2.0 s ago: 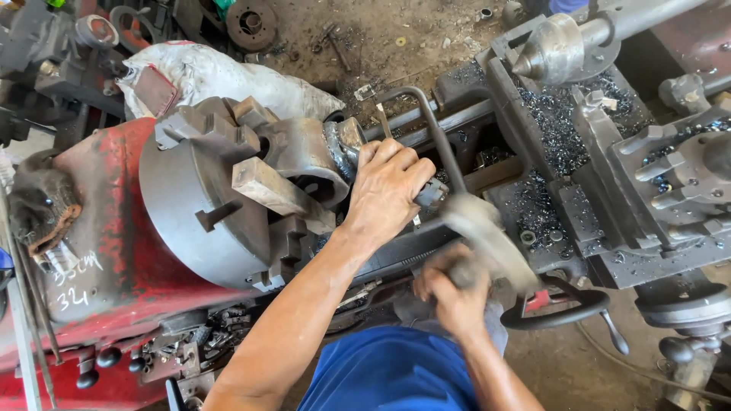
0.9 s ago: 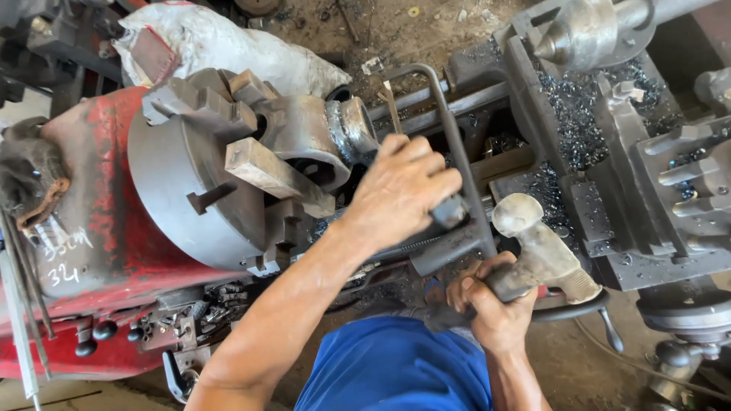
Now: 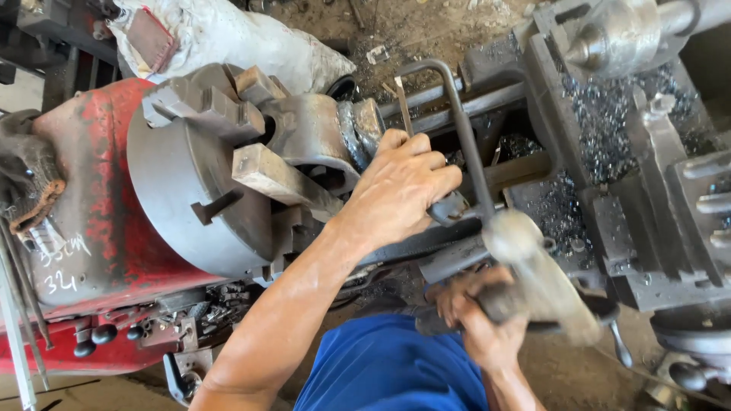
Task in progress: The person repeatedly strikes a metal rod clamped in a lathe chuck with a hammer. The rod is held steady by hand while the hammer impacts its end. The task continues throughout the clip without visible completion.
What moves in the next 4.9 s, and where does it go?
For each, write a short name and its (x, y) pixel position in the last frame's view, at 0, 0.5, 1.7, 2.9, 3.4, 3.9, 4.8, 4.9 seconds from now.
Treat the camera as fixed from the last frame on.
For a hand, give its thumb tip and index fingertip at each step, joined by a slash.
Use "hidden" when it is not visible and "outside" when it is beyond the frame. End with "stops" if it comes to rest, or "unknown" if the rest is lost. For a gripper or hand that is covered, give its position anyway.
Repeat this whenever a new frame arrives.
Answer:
ball-peen hammer: (531, 285) (520, 310) (510, 289) (555, 301) (549, 268) (570, 269) (543, 203) (557, 183)
thick-handled metal chisel: (447, 205) (445, 209) (444, 186) (431, 177) (436, 181) (485, 180) (425, 136) (421, 133)
left hand: (427, 213)/(437, 190) (424, 212)/(440, 192) (440, 175)/(441, 174) (423, 186)/(416, 177) (416, 189)/(416, 182) (460, 179)/(479, 161) (435, 115)/(418, 113) (430, 117)/(415, 115)
right hand: (455, 294)/(473, 292) (441, 296)/(460, 298) (442, 293)/(457, 298) (452, 296)/(472, 297) (465, 292)/(480, 285) (493, 294)/(514, 287) (467, 249)/(480, 240) (474, 247)/(483, 237)

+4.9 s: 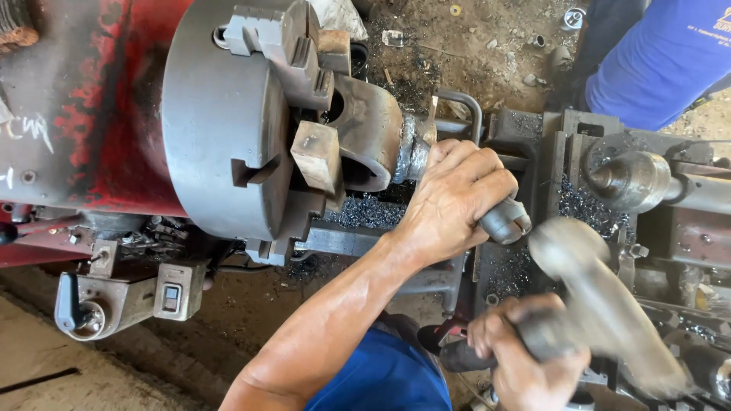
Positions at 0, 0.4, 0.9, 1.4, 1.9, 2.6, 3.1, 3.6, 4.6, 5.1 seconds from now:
ball-peen hammer: (588, 314) (596, 379) (557, 372) (551, 331) (531, 320) (587, 367) (575, 366) (561, 364) (568, 359) (576, 356)
thick-handled metal chisel: (503, 219) (499, 228) (493, 235) (493, 239) (486, 237) (498, 268) (474, 239) (480, 235) (497, 229) (513, 232)
left hand: (518, 211)/(505, 201) (510, 217)/(498, 210) (514, 220)/(496, 217) (503, 218)/(498, 217) (519, 231)/(494, 218) (509, 255)/(511, 248) (473, 219)/(479, 220) (465, 219)/(479, 215) (471, 212)/(486, 207) (483, 222)/(501, 208)
right hand: (490, 325)/(506, 323) (480, 343)/(500, 348) (470, 342)/(488, 350) (469, 335)/(491, 335) (462, 317)/(484, 321) (495, 353)/(512, 354) (484, 353)/(502, 353) (470, 331)/(487, 335) (469, 339)/(490, 339) (477, 343)/(495, 342)

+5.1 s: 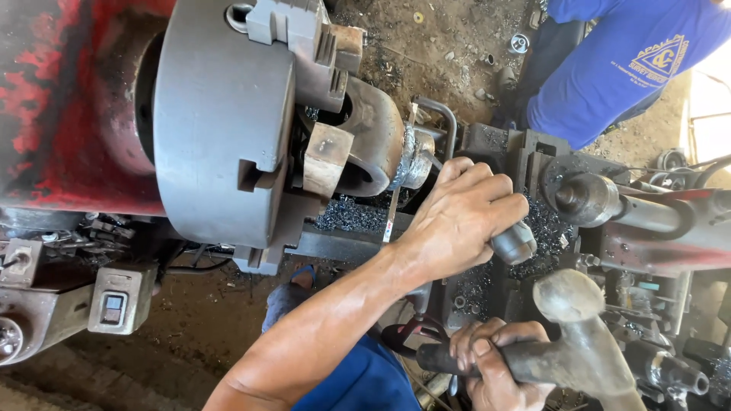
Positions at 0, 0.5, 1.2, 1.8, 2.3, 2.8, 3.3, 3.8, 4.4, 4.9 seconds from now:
ball-peen hammer: (573, 356) (552, 326) (554, 359) (572, 360) (609, 363) (594, 302) (615, 339) (621, 340) (629, 312) (636, 335)
thick-handled metal chisel: (513, 241) (498, 240) (510, 237) (521, 218) (523, 202) (517, 208) (525, 230) (529, 213) (528, 196) (526, 205)
left hand: (481, 229)/(506, 218) (482, 225)/(496, 222) (487, 221)/(506, 214) (495, 213)/(512, 193) (494, 209)/(514, 181) (490, 210)/(507, 190) (493, 215)/(518, 203) (499, 213)/(519, 188) (497, 201)/(521, 170) (492, 203)/(513, 191)
right hand: (480, 346)/(498, 344) (468, 329)/(485, 334) (466, 349)/(479, 347) (479, 350)/(497, 352) (496, 350)/(514, 350) (496, 322)/(511, 321) (509, 337)/(530, 336) (513, 338)/(532, 337) (517, 325)/(541, 320) (528, 337)/(549, 338)

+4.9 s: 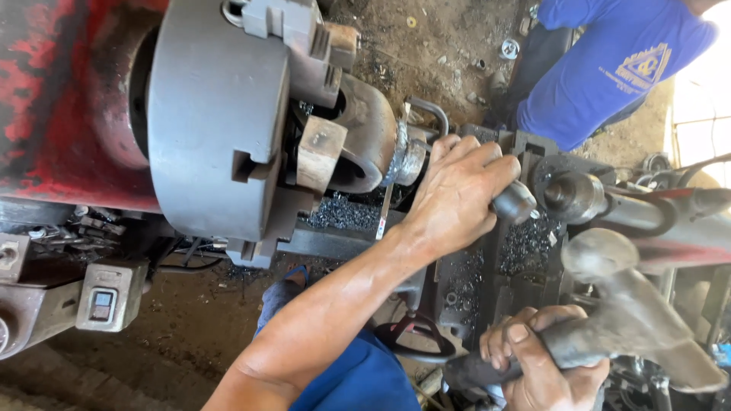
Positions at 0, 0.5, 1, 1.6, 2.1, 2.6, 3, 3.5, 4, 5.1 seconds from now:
ball-peen hammer: (617, 323) (585, 322) (619, 346) (612, 352) (595, 342) (595, 365) (601, 382) (586, 375) (533, 356) (642, 264)
thick-handled metal chisel: (513, 201) (507, 229) (496, 209) (497, 212) (492, 220) (500, 267) (480, 297) (463, 299) (494, 142) (491, 163)
left hand: (481, 200)/(500, 187) (480, 224)/(505, 207) (483, 204)/(493, 193) (483, 205)/(493, 193) (486, 210)/(491, 203) (490, 255)/(515, 245) (499, 283)/(487, 267) (456, 292)/(475, 277) (532, 148)/(522, 138) (516, 179)/(514, 171)
right hand: (515, 327)/(535, 329) (497, 333)/(513, 331) (509, 336)/(529, 335) (500, 322)/(519, 328) (493, 326)/(511, 330) (503, 354)/(525, 358) (519, 369)/(536, 371) (514, 371)/(530, 372) (479, 367)/(494, 363) (627, 291)/(588, 272)

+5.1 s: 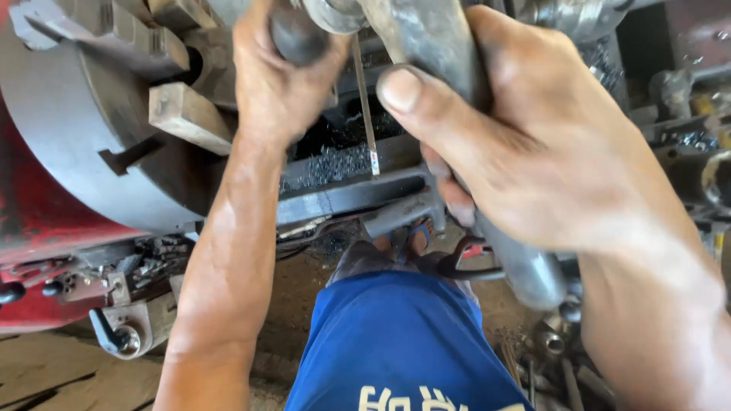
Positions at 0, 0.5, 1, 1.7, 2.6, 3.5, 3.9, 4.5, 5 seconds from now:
ball-peen hammer: (428, 46) (379, 21) outside (309, 22) outside (454, 265) (443, 253) (453, 220) (502, 263)
thick-handled metal chisel: (299, 32) (286, 52) (293, 69) (292, 88) (238, 91) (51, 47) outside outside (426, 193)
round lathe chuck with clamped steel yoke: (103, 120) (103, 120) (103, 120) (103, 120) (103, 120) (103, 120) (134, 121) (110, 111) (110, 111)
left hand: (354, 32)/(332, 24) (343, 54)/(324, 24) (354, 74)/(331, 68) (337, 64)/(307, 79) (295, 71)/(260, 67) (75, 30)/outside (52, 24)/outside (91, 187)/(52, 202) (414, 159)/(413, 172)
right hand: (385, 97)/(401, 98) (370, 66)/(381, 82) (303, 85)/(378, 144) (328, 122)/(379, 164) (399, 132)/(438, 185) (447, 311)/(460, 274) (435, 297)/(457, 266) (437, 259)/(450, 259) (457, 283)/(470, 275)

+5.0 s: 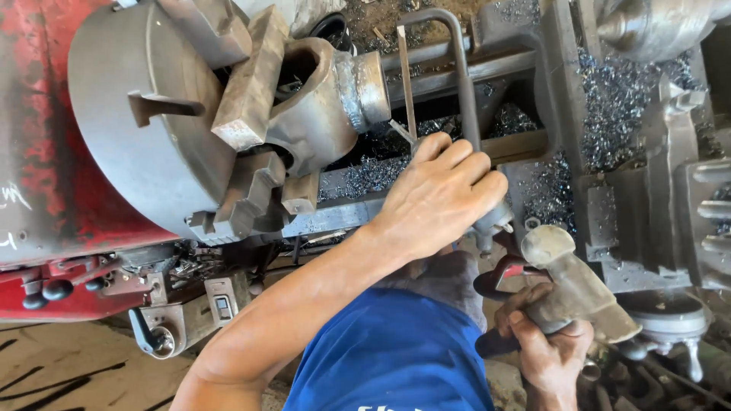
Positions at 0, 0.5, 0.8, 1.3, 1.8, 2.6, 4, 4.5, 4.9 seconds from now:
ball-peen hammer: (569, 295) (544, 313) (540, 302) (551, 272) (351, 70) (543, 135) (542, 267) (568, 291) (537, 251)
thick-handled metal chisel: (491, 215) (469, 188) (297, 77) (322, 74) (305, 89) (270, 122) (487, 170) (488, 174) (483, 177)
left hand: (478, 177)/(478, 192) (476, 186)/(469, 166) (360, 63)/(329, 82) (382, 67)/(350, 81) (416, 89)/(382, 81) (366, 94)/(326, 104) (454, 163)/(484, 145) (477, 143)/(480, 148) (451, 168)/(476, 157)
right hand: (515, 311)/(529, 304) (491, 329)/(502, 325) (488, 323)/(500, 316) (491, 309)/(500, 296) (531, 207)/(551, 208) (503, 278)/(509, 266) (474, 281)/(492, 287) (480, 282)/(495, 284) (471, 274)/(487, 276)

